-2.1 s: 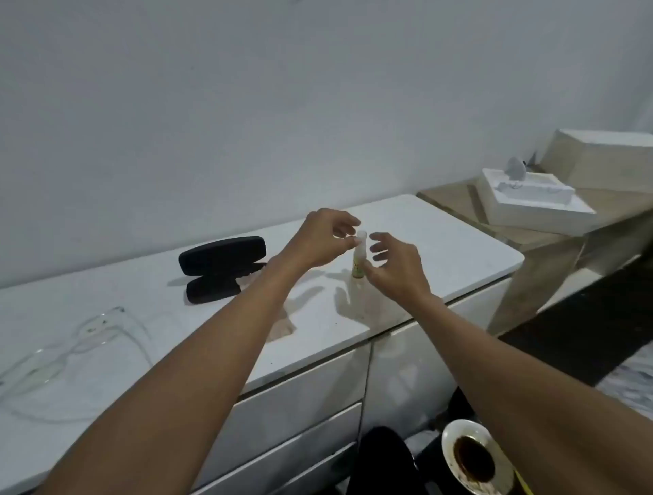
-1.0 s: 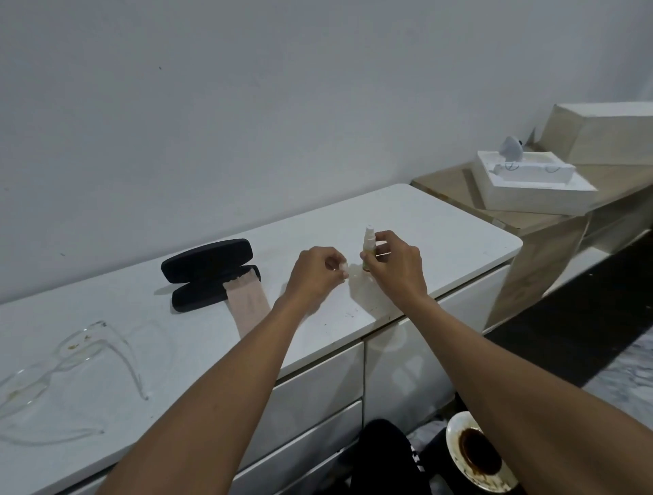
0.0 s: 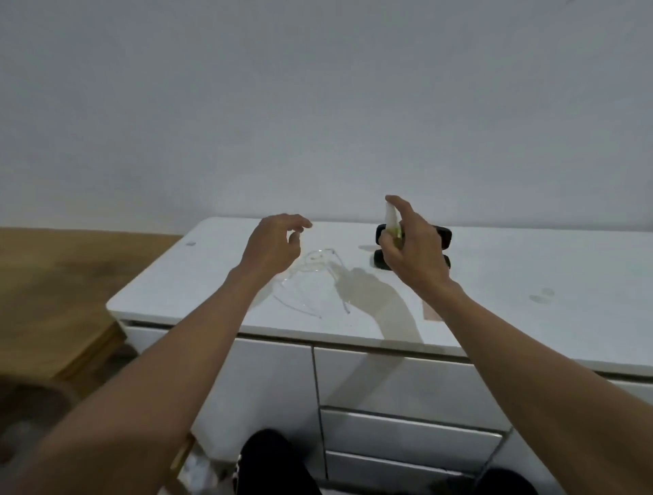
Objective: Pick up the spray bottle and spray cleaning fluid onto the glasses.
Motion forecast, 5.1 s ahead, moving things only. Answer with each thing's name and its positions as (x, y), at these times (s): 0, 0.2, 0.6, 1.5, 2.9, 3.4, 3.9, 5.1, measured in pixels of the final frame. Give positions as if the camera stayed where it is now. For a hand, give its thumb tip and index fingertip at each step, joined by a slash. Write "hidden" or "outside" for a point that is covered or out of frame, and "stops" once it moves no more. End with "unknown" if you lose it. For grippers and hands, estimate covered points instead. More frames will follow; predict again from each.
small spray bottle with green label: (393, 225) (368, 238) (365, 244) (378, 252) (333, 220) (334, 221) (337, 222) (350, 226)
clear-framed glasses: (306, 263) (306, 263) (302, 265) (296, 226) (305, 217) (304, 217) (305, 217) (291, 203)
left hand: (291, 236)/(308, 228) (253, 269)/(275, 251) (270, 278)/(277, 267) (257, 241)/(263, 223) (266, 231)/(267, 220) (265, 232)/(266, 219) (269, 230)/(268, 219) (258, 223)/(254, 213)
right hand: (389, 233)/(388, 198) (366, 242)/(361, 212) (364, 250)/(360, 221) (377, 256)/(372, 231) (327, 220)/(326, 196) (332, 219)/(327, 195) (337, 219)/(333, 204) (347, 213)/(345, 201)

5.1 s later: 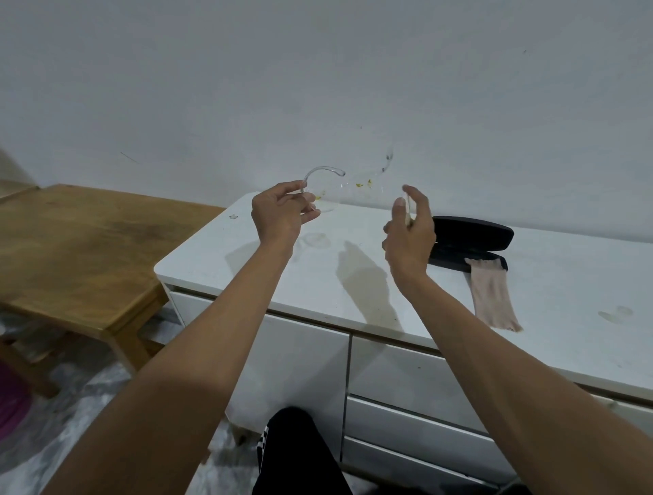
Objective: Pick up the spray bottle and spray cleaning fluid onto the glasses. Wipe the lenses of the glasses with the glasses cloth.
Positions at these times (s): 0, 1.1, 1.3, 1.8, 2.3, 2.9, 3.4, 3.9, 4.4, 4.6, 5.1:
small spray bottle with green label: (407, 214) (373, 221) (360, 218) (378, 222) (564, 242) outside stops
clear-framed glasses: (345, 185) (358, 181) (356, 181) (357, 182) (417, 206) (436, 221) (432, 221) (426, 226) (424, 226) (422, 223) (427, 224)
beige glasses cloth: (493, 295) (493, 295) (493, 295) (493, 295) (493, 295) (493, 295) (493, 295) (488, 291) (480, 281) (471, 258) (457, 241)
left hand: (309, 202)/(305, 192) (319, 193)/(318, 180) (318, 194)/(315, 182) (320, 196)/(318, 184) (377, 216)/(377, 204) (399, 230)/(399, 217) (396, 231)/(394, 219) (389, 237)/(387, 224) (386, 236)/(383, 224) (383, 234)/(380, 223) (389, 231)/(387, 220)
right hand: (404, 200)/(403, 187) (369, 203)/(363, 195) (355, 202)/(351, 198) (377, 208)/(372, 206) (558, 236)/(570, 231) outside (523, 292)/(523, 276) (485, 306)/(480, 299) (492, 280)/(479, 294) (489, 250)/(476, 244) (472, 216)/(451, 228)

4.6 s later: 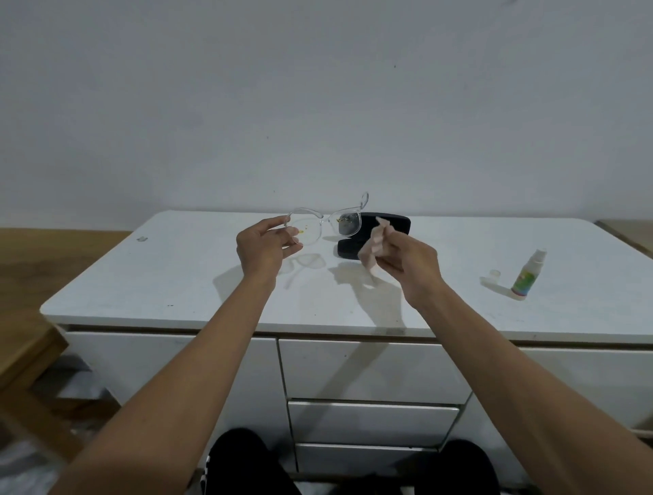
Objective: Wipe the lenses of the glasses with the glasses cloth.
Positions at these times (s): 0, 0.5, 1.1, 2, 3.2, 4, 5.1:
clear-framed glasses: (328, 221) (331, 222) (331, 209) (324, 209) (315, 202) (314, 207) (307, 213)
beige glasses cloth: (374, 247) (357, 233) (347, 217) (336, 211) (326, 211) (328, 216) (335, 226)
left hand: (294, 236)/(289, 226) (297, 232)/(294, 222) (291, 221)/(293, 210) (284, 221)/(289, 209) (274, 223)/(280, 214) (268, 216)/(275, 206) (266, 231)/(269, 219)
right hand: (385, 238)/(375, 234) (365, 210)/(350, 222) (348, 203)/(352, 195) (339, 203)/(341, 199) (326, 195)/(324, 189) (329, 203)/(327, 197) (325, 205)/(343, 199)

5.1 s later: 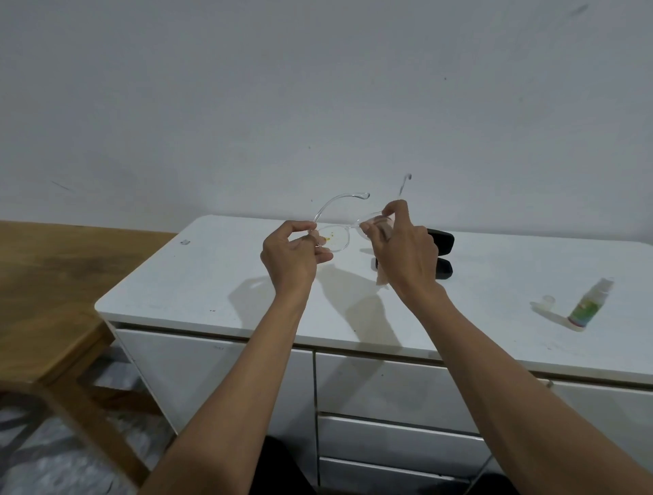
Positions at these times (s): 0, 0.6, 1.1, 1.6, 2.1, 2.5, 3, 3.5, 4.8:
clear-framed glasses: (353, 228) (345, 227) (353, 224) (343, 228) (355, 229) (353, 226) (345, 208) (352, 220) (376, 205)
beige glasses cloth: (379, 241) (371, 247) (365, 246) (364, 253) (338, 248) (334, 249) (331, 226) (333, 254) (353, 215)
left hand: (311, 243)/(315, 232) (305, 242)/(309, 231) (311, 239)/(314, 228) (298, 244)/(304, 236) (311, 251)/(321, 241) (312, 248)/(317, 239) (313, 230)/(318, 224) (314, 237)/(312, 230) (332, 225)/(337, 218)
right hand: (371, 219)/(389, 214) (381, 225)/(368, 225) (376, 229)/(373, 220) (376, 234)/(372, 233) (346, 240)/(340, 240) (345, 239)/(333, 240) (333, 225)/(335, 214) (339, 236)/(334, 229) (353, 219)/(349, 214)

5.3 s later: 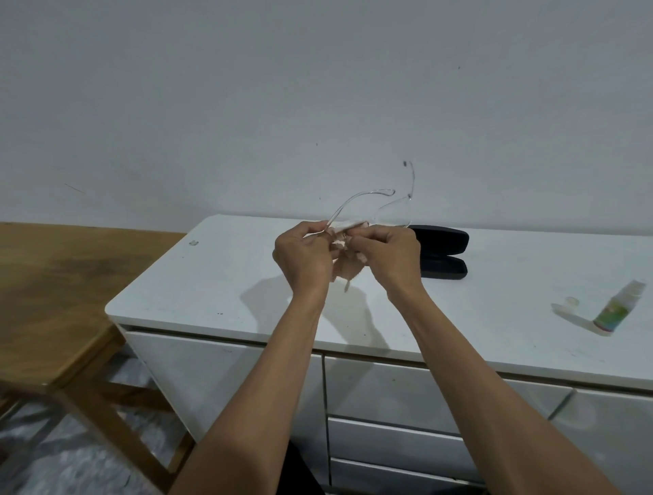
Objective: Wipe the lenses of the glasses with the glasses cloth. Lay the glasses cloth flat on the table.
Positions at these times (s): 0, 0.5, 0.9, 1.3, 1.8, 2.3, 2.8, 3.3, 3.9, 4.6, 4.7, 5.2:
clear-framed glasses: (370, 219) (363, 207) (345, 220) (325, 218) (288, 256) (277, 267) (280, 269) stops
beige glasses cloth: (348, 255) (340, 216) (322, 250) (338, 249) (372, 251) (364, 254) (361, 256) (404, 226) (461, 223) (445, 239) stops
left hand: (331, 237)/(332, 230) (324, 223)/(325, 221) (309, 241)/(308, 233) (284, 236)/(289, 231) (251, 260)/(258, 256) (235, 281)/(248, 276) (235, 283)/(251, 276) (386, 225)/(380, 239) (432, 216)/(430, 210) (402, 210)/(404, 209) stops
right hand: (353, 244)/(346, 237) (333, 224)/(331, 215) (323, 238)/(320, 232) (346, 245)/(340, 240) (381, 248)/(369, 247) (371, 248)/(364, 249) (364, 250)/(358, 255) (398, 223)/(392, 222) (468, 214)/(461, 207) (473, 206)/(465, 213) (475, 207)/(467, 212) (484, 219)/(470, 210)

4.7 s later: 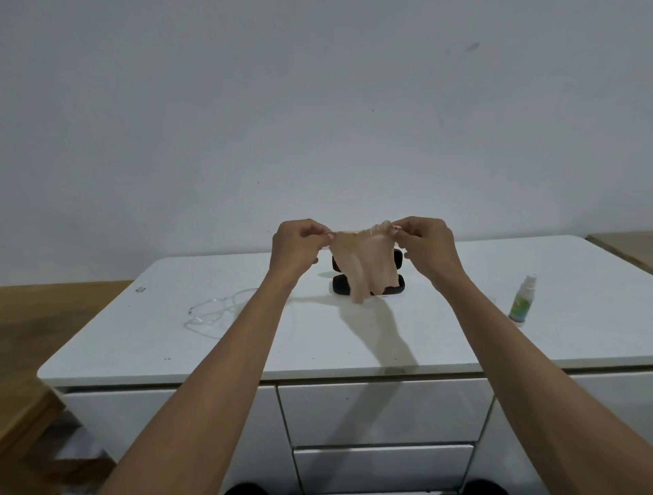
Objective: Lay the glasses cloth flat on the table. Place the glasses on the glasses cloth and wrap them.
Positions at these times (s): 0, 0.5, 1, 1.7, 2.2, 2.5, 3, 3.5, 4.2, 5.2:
clear-framed glasses: (227, 308) (227, 308) (227, 308) (227, 308) (227, 308) (227, 308) (224, 306) (230, 304) (358, 312) (362, 323)
beige glasses cloth: (364, 261) (365, 260) (370, 336) (368, 329) stops
left hand: (330, 237)/(331, 238) (331, 238)/(332, 238) (345, 344)/(342, 347) (355, 331)/(343, 304) (356, 334)/(347, 306) (322, 305)/(318, 289) (184, 336)/(202, 318) (198, 304)/(199, 300) (329, 296)/(329, 292) (325, 297)/(330, 292)
right hand: (393, 229)/(387, 233) (403, 238)/(390, 231) (409, 341)/(401, 347) (374, 330)/(376, 309) (384, 337)/(376, 309) (352, 307)/(347, 289) (277, 311)/(260, 302) (274, 286)/(268, 286) (403, 281)/(398, 277) (402, 295)/(397, 293)

